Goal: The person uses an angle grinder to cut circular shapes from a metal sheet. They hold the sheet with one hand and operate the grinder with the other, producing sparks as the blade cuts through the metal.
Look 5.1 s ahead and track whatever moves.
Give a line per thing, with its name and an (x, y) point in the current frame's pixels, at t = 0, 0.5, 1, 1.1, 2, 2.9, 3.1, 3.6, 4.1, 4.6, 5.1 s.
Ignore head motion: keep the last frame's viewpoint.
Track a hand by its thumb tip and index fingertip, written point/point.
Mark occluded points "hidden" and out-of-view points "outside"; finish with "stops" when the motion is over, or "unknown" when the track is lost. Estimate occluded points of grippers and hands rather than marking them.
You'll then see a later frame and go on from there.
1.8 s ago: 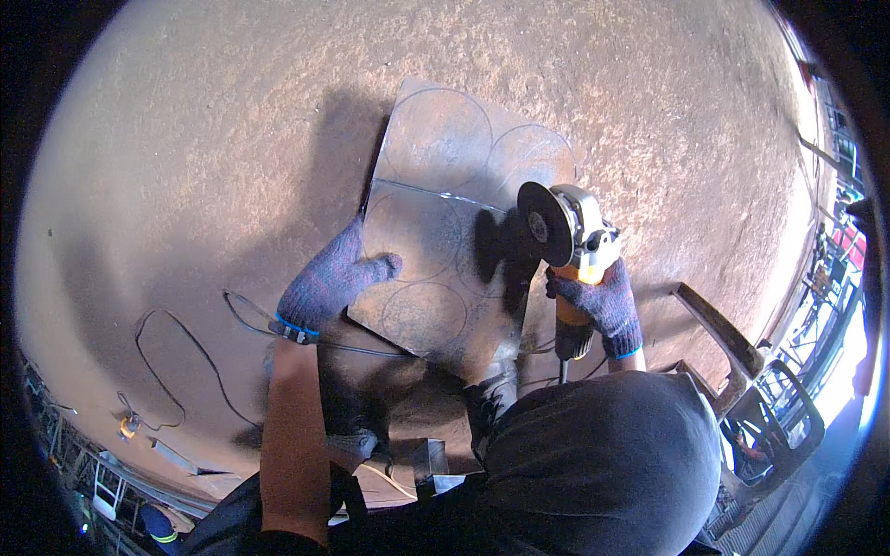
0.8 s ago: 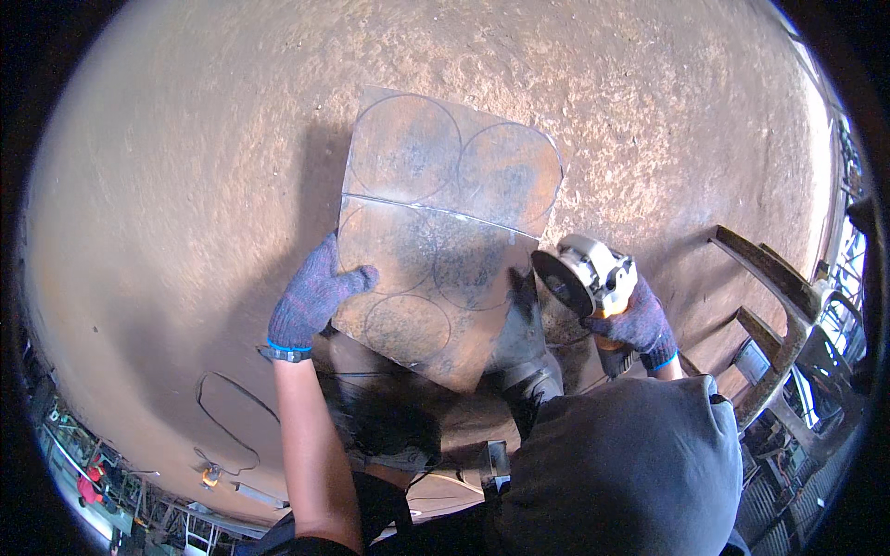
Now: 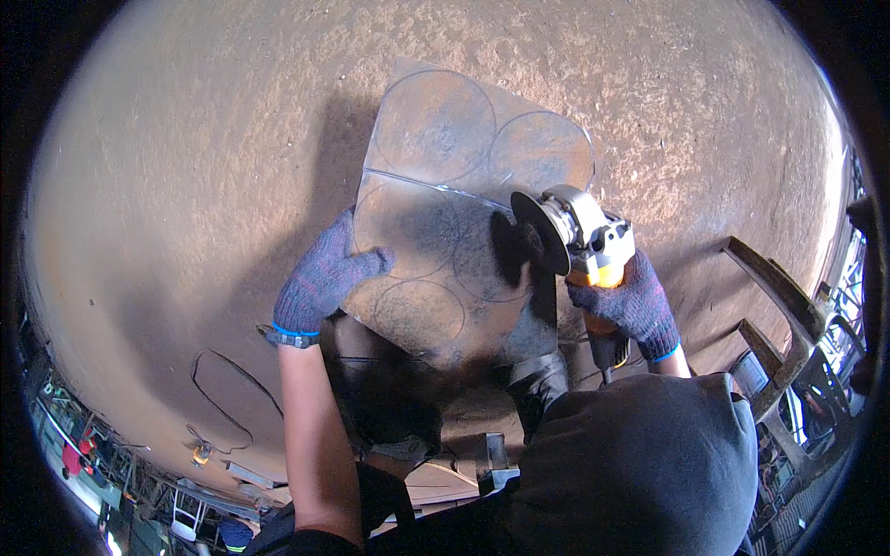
yellow angle grinder: (592, 264) (588, 250) (589, 248) (588, 248) (590, 248) (589, 247) (588, 245) (586, 243) (586, 239) stops
right hand: (570, 293)/(582, 242) (566, 281)/(582, 234) (567, 281)/(579, 237) (566, 280)/(580, 237) (567, 282)/(578, 241) (561, 275)/(572, 243) (563, 276)/(573, 241) (559, 273)/(570, 239) stops

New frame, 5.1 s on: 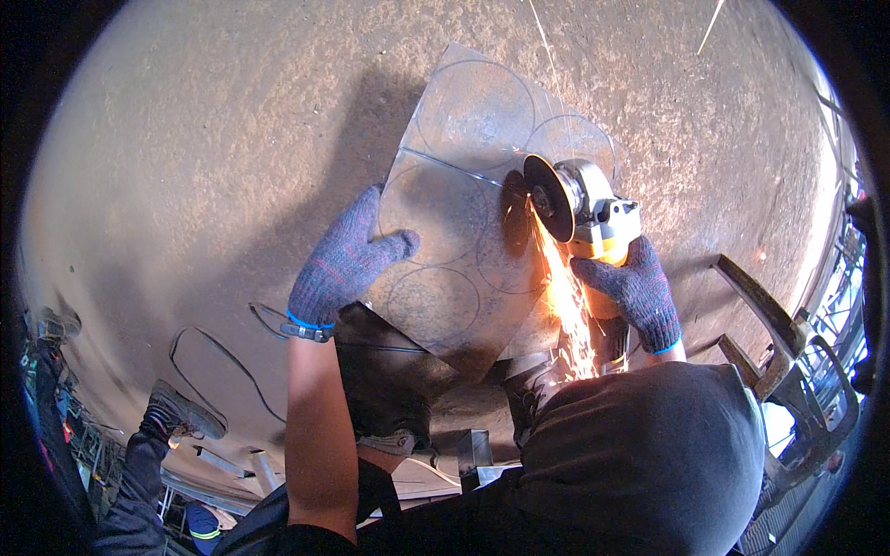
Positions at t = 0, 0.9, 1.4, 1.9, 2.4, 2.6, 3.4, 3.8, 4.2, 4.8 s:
yellow angle grinder: (601, 239) (603, 235) (621, 247) (639, 254) (638, 260) (637, 267) (590, 203) (594, 198) stops
metal sheet marked with circles: (485, 208) (488, 210) (489, 211) (473, 216) (478, 216) (478, 218) (465, 225) (475, 209) stops
left hand: (407, 236)/(399, 193) (413, 238)/(405, 194) (418, 240)/(407, 199) (423, 272)/(404, 242) (349, 94)/(379, 87) (363, 103)/(384, 95) (345, 124)/(352, 86) (357, 150)/(357, 133) (376, 181)/(363, 156) (376, 185)/(365, 159)
right hand: (573, 265)/(585, 239) (576, 259)/(587, 234) (597, 266)/(604, 236) (616, 274)/(624, 243) (617, 279)/(623, 249) (615, 288)/(622, 247) (580, 240)/(581, 183) (584, 233)/(586, 189) (585, 238)/(587, 188) (584, 229)/(588, 182)

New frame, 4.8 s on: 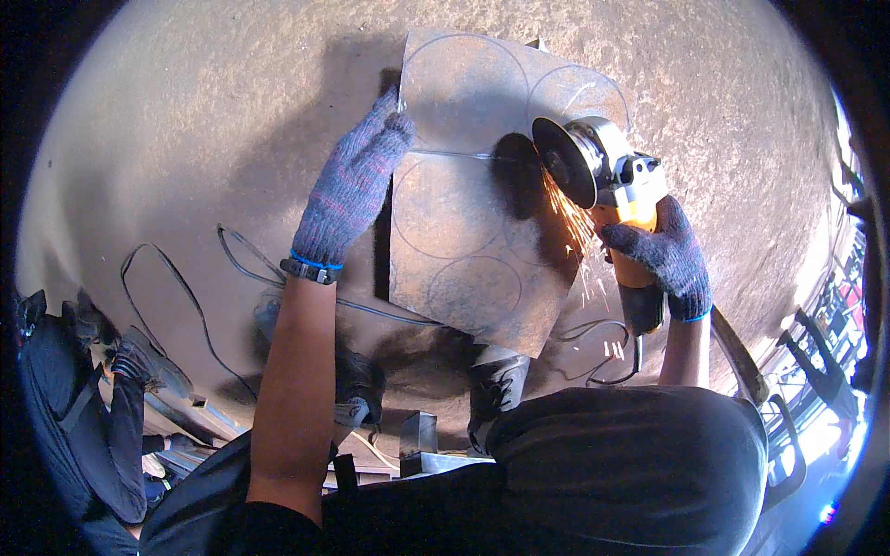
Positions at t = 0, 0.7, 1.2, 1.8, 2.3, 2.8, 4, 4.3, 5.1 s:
yellow angle grinder: (620, 203) (621, 208) (618, 209) (622, 209) (621, 204) (618, 204) (635, 223) (624, 218) (622, 209)
metal sheet marked with circles: (498, 182) (497, 185) (495, 186) (497, 186) (497, 185) (496, 185) (500, 202) (504, 202) (512, 196)
left hand: (403, 125)/(394, 99) (400, 131)/(393, 103) (398, 132)/(392, 102) (400, 132)/(392, 104) (399, 135)/(397, 105) (405, 135)/(400, 98) (394, 170)/(390, 154) (394, 186)/(392, 171) (405, 201)/(409, 173)
right hand: (604, 234)/(615, 190) (604, 239)/(611, 191) (601, 242)/(608, 197) (605, 240)/(611, 197) (601, 238)/(611, 186) (595, 234)/(603, 200) (614, 248)/(625, 222) (601, 250)/(612, 213) (601, 243)/(611, 219)

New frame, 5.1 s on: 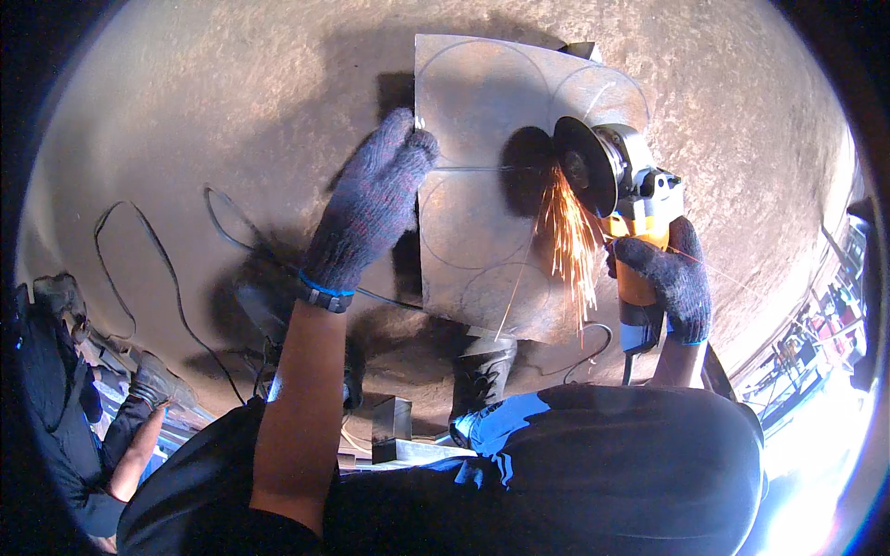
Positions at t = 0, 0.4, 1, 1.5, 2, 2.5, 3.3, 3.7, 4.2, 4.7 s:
yellow angle grinder: (637, 215) (638, 212) (636, 210) (633, 210) (632, 209) (627, 205) (673, 245) (668, 248) (651, 255) (705, 249)
metal sheet marked with circles: (527, 185) (528, 184) (528, 183) (526, 186) (525, 187) (525, 187) (514, 203) (512, 201) (518, 208) (548, 179)
left hand: (421, 175)/(427, 147) (421, 175)/(426, 143) (424, 166)/(429, 140) (418, 175)/(425, 138) (417, 175)/(426, 138) (416, 175)/(422, 143) (380, 140)/(393, 134) (356, 104)/(385, 99) (427, 136)/(422, 140) (436, 106)/(428, 122)
right hand: (615, 245)/(622, 222) (616, 242)/(626, 213) (612, 240)/(618, 208) (606, 239)/(615, 211) (603, 235)/(613, 213) (600, 232)/(614, 211) (662, 269)/(660, 237) (658, 266)/(654, 246) (641, 269)/(634, 253) (700, 268)/(685, 245)

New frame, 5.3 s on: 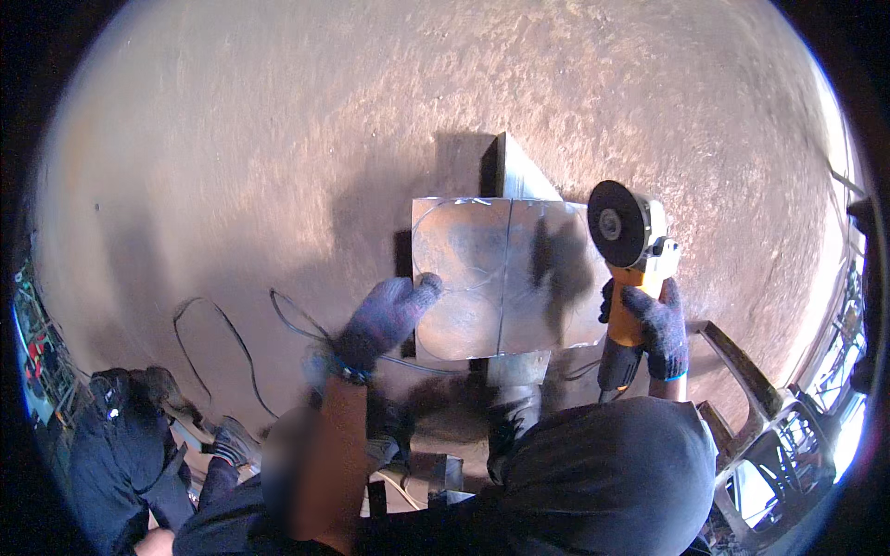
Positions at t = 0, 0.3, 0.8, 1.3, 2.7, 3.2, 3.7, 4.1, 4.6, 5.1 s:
yellow angle grinder: (633, 270) (607, 287) (674, 280) (687, 293) (639, 296) (631, 296) (632, 276) (638, 271) stops
metal sheet marked with circles: (517, 278) (523, 278) (516, 251) (501, 237) (513, 250) stops
left hand: (431, 281)/(427, 299) (430, 257)/(437, 257) (434, 152)/(428, 159) (475, 115)/(430, 140) (550, 311)/(573, 271) stops
right hand: (620, 291)/(625, 272) (592, 310)/(599, 287) (670, 301)/(661, 279) (685, 311)/(674, 283) (619, 311)/(626, 292) (611, 311)/(620, 284) (611, 292)/(624, 262) (618, 286)/(635, 252) stops

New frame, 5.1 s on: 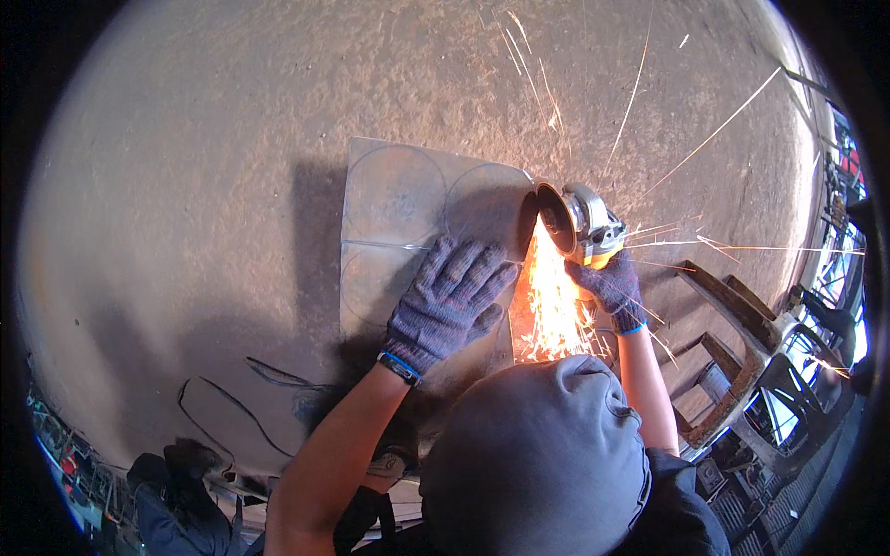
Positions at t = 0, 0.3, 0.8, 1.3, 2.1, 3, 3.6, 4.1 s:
yellow angle grinder: (591, 243) (590, 242) (590, 244) (590, 245) (587, 245) (584, 246) (585, 272) (595, 257)
right hand: (563, 265)/(581, 222) (564, 264)/(581, 221) (563, 266)/(581, 225) (561, 265)/(579, 225) (558, 267)/(575, 229) (562, 268)/(579, 228) (566, 290)/(577, 245) (573, 279)/(577, 248)

